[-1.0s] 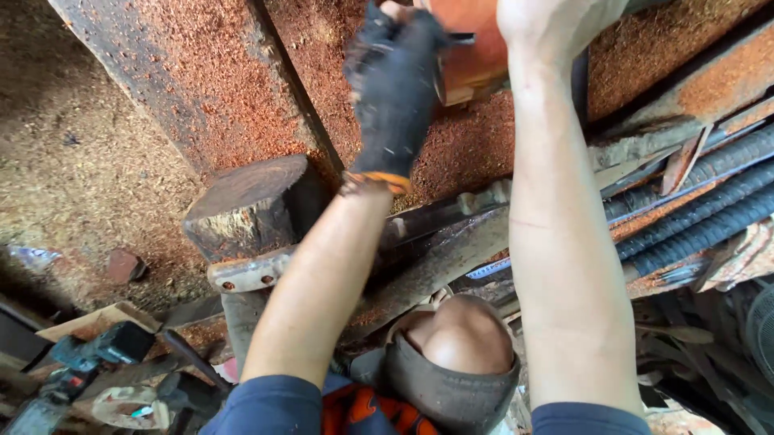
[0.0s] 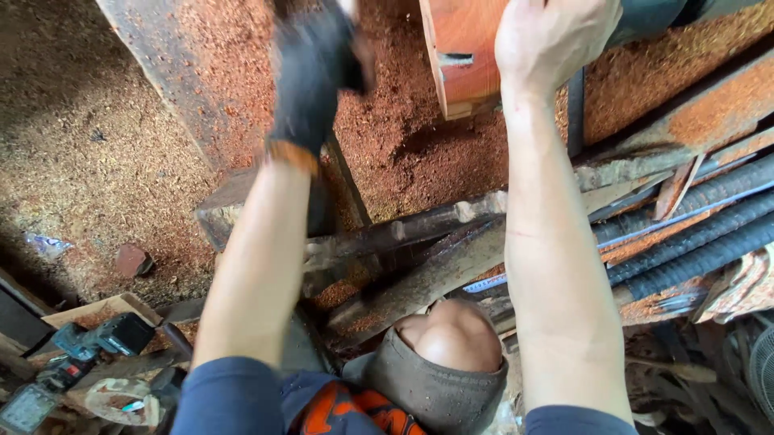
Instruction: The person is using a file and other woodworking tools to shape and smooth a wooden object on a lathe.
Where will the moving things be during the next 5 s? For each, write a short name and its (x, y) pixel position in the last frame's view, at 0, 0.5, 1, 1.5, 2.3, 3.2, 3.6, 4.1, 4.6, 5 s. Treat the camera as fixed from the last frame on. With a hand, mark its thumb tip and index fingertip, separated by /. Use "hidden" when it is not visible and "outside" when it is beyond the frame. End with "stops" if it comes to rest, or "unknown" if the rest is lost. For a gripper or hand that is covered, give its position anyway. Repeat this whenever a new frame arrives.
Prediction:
reddish cylindrical wooden block: hidden (511, 29) (511, 29) (507, 27) (535, 19) (550, 52) stops
left hand: (360, 36)/(372, 58) (432, 231)/(430, 219) (431, 230)/(420, 216) (437, 233)/(430, 216) (442, 227)/(444, 220) (431, 231)/(437, 226) (435, 229)/(447, 215) (421, 220)/(426, 207) (420, 226)/(419, 213) (419, 247)/(424, 231)

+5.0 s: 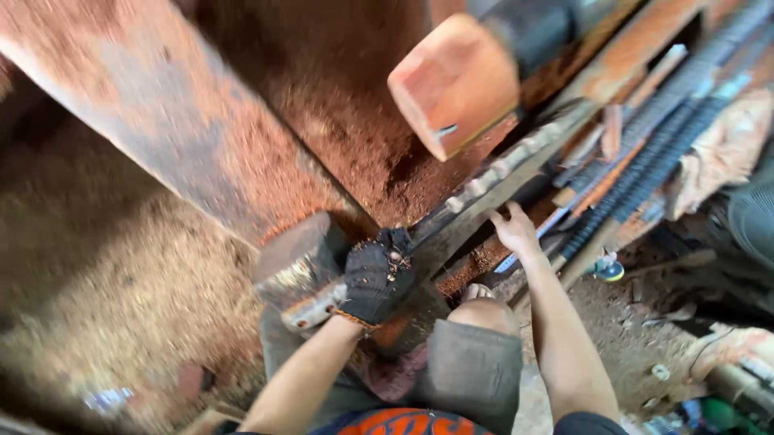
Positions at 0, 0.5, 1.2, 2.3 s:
left hand: (403, 250)/(403, 237) (381, 241)/(378, 237) (398, 239)/(392, 237) (421, 230)/(412, 206)
right hand: (489, 210)/(503, 202) (493, 314)/(492, 295) (509, 62)/(531, 48) (492, 93)/(503, 61)

